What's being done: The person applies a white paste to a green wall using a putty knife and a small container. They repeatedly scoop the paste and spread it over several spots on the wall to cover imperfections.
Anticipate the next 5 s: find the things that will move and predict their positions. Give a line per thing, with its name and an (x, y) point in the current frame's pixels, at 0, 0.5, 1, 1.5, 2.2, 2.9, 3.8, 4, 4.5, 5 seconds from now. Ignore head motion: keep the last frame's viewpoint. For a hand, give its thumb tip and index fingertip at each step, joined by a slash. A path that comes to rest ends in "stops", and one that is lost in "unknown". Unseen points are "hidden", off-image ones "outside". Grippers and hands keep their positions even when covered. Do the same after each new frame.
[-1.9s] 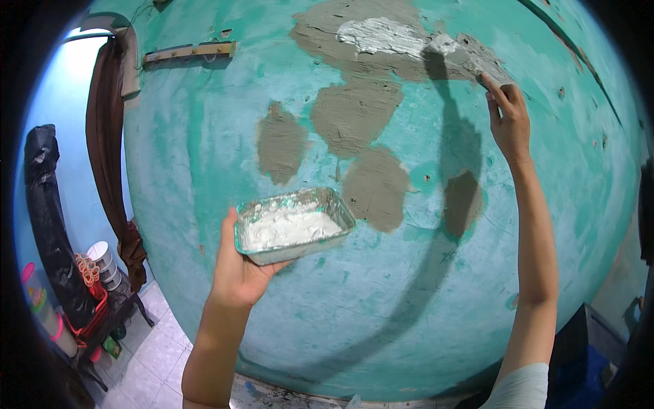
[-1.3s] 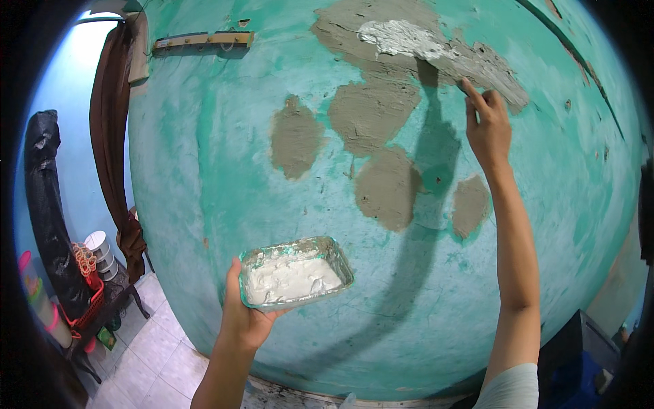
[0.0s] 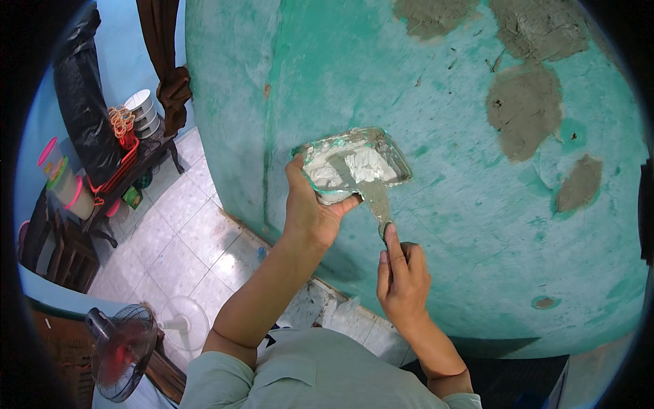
small rectangular container of white paste: (350, 165) (345, 165) (339, 168) (326, 153) (307, 201) (316, 201) (327, 207) (327, 205) (318, 210) (310, 205)
putty knife with black handle: (379, 206) (382, 232) (389, 205) (389, 246) hidden hidden hidden hidden hidden hidden
left hand: (300, 154)/(333, 147) (297, 156)/(328, 150) (292, 155)/(327, 148) (272, 151)/(307, 142) (258, 189)/(293, 182) (270, 190)/(306, 186) (283, 191)/(317, 191) (282, 191)/(317, 190) (270, 199)/(306, 191) (263, 194)/(299, 189)
right hand: (382, 257)/(390, 225) (392, 284)/(397, 258) (416, 238)/(398, 224) (415, 275)/(402, 272) unknown

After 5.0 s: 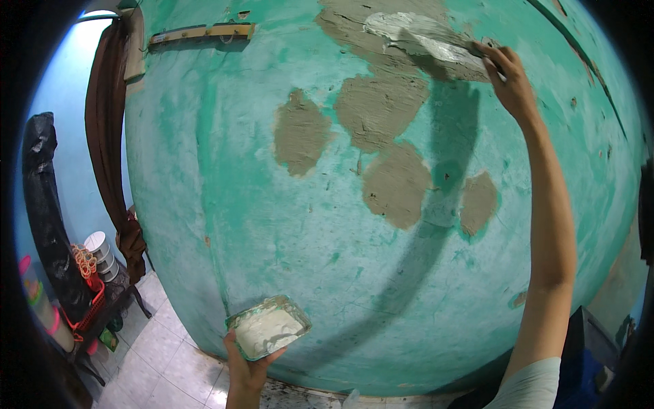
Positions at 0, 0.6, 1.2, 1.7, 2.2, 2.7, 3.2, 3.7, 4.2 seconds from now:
small rectangular container of white paste: (268, 327) (273, 330) (276, 328) (281, 331) (279, 331) (263, 330) (270, 329) (275, 327) (267, 329)
putty knife with black handle: (457, 41) (474, 48) (488, 51) (497, 76) (406, 58) (410, 69) (434, 52) (417, 43) (392, 41)
left hand: (229, 327)/(255, 317) (235, 330)/(262, 320) (236, 327)/(263, 319) (243, 329)/(270, 321) (238, 329)/(265, 321) (222, 325)/(250, 318) (232, 324)/(258, 319) (237, 323)/(262, 317) (228, 325)/(255, 316)
right hand: (485, 61)/(475, 46) (498, 70)/(489, 54) (504, 71)/(497, 56) (517, 99)/(510, 83) (412, 93)/(417, 73) (411, 111)/(420, 91) (429, 86)/(439, 68) (412, 80)/(424, 61) (391, 78)/(399, 59)

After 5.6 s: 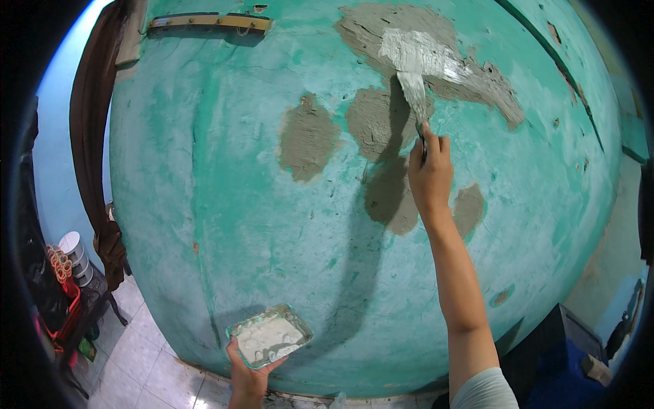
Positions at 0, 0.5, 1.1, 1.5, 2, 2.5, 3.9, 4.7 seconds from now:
small rectangular container of white paste: (270, 336) (276, 337) (296, 336) (296, 337) (295, 337) (294, 338) (288, 349) (287, 352)
putty knife with black handle: (418, 107) (444, 96) (468, 94) (447, 86) (486, 100) (388, 276) (325, 363) (332, 348)
left hand: (232, 336)/(256, 326) (239, 335)/(264, 326) (258, 336)/(279, 325) (259, 338)/(283, 327) (256, 338)/(280, 327) (252, 345)/(272, 330) (272, 350)/(274, 351) (264, 358)/(271, 348)
right hand: (419, 139)/(424, 120) (462, 128)/(458, 110) (487, 114)/(480, 101) (476, 111)/(470, 97) (505, 120)/(500, 107) (429, 290)/(418, 277) (348, 360)/(340, 363) (356, 345)/(348, 351)

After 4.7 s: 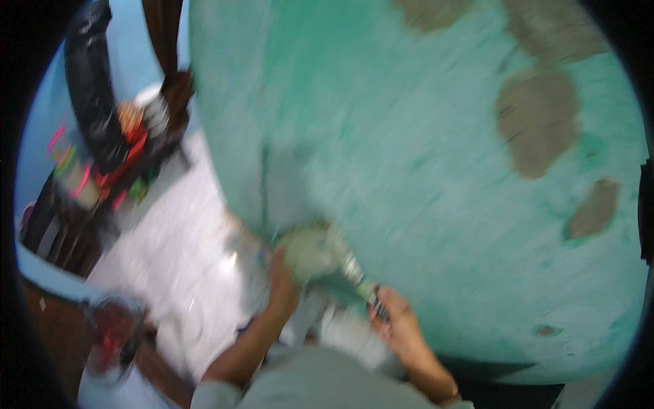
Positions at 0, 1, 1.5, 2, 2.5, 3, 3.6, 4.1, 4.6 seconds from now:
small rectangular container of white paste: (310, 253) (266, 214) (269, 215) (272, 219) (271, 220) (268, 218) (270, 218) (274, 214) (278, 216)
left hand: (279, 248)/(296, 240) (239, 200)/(261, 203) (241, 197)/(265, 202) (246, 200)/(269, 206) (242, 202)/(265, 206) (238, 196)/(262, 200) (241, 200)/(265, 203) (243, 197)/(268, 202) (247, 200)/(272, 205)

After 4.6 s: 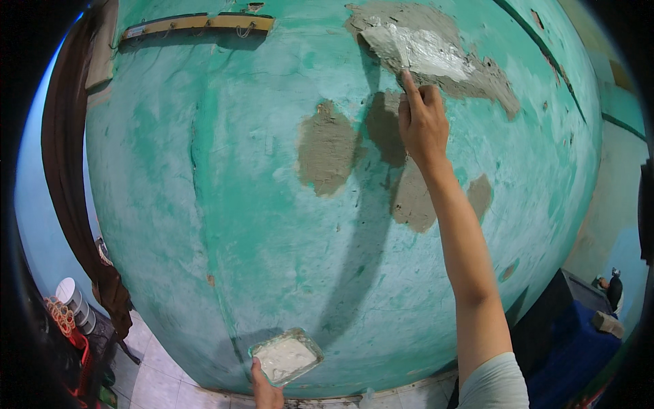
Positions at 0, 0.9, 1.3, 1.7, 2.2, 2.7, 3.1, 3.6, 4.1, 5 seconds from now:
small rectangular container of white paste: (285, 357) (299, 354) (298, 351) (291, 345) (291, 356) (298, 359) (304, 363) (301, 364) (292, 356) (289, 366)
putty knife with black handle: (393, 59) (452, 107) (422, 103) (355, 312) (334, 341) (327, 365) (329, 372) (332, 363) (420, 164) (405, 96)
left hand: (255, 361)/(272, 353) (278, 359)/(289, 349) (264, 360)/(278, 346) (257, 360)/(265, 344) (263, 366)/(268, 354) (269, 373)/(274, 367) (276, 374)/(277, 376) (270, 375)/(280, 363) (258, 364)/(276, 350) (254, 374)/(272, 360)
right hand: (407, 103)/(407, 75) (455, 140)/(460, 115) (426, 143)/(429, 119) (388, 319)/(374, 309) (361, 337)/(350, 332) (352, 357)/(340, 356) (350, 364)/(338, 365) (356, 357)/(344, 361) (450, 189)/(429, 180) (406, 136)/(412, 115)

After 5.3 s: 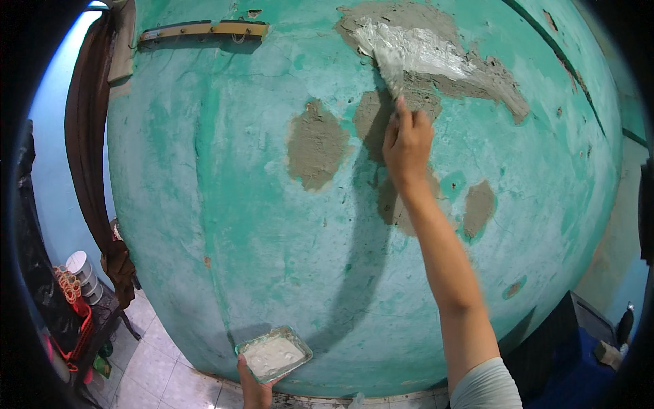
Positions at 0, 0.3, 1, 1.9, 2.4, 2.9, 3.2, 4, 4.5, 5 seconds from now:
putty knife with black handle: (394, 83) (403, 79) (402, 76) (435, 81) (453, 83) (422, 52) (416, 43) (423, 45) (408, 53) (454, 91)
left hand: (255, 359)/(267, 350) (255, 356)/(268, 348) (250, 355)/(266, 347) (255, 350)/(267, 343) (256, 350)/(269, 343) (247, 355)/(263, 344) (233, 352)/(256, 340) (238, 351)/(260, 339) stops
right hand: (395, 119)/(399, 98) (398, 113)/(409, 93) (402, 111)/(406, 91) (455, 111)/(447, 93) (472, 111)/(465, 94) (446, 78)/(437, 62) (440, 67)/(432, 53) (451, 67)/(439, 53) (440, 79)/(426, 62) (479, 114)/(465, 95)

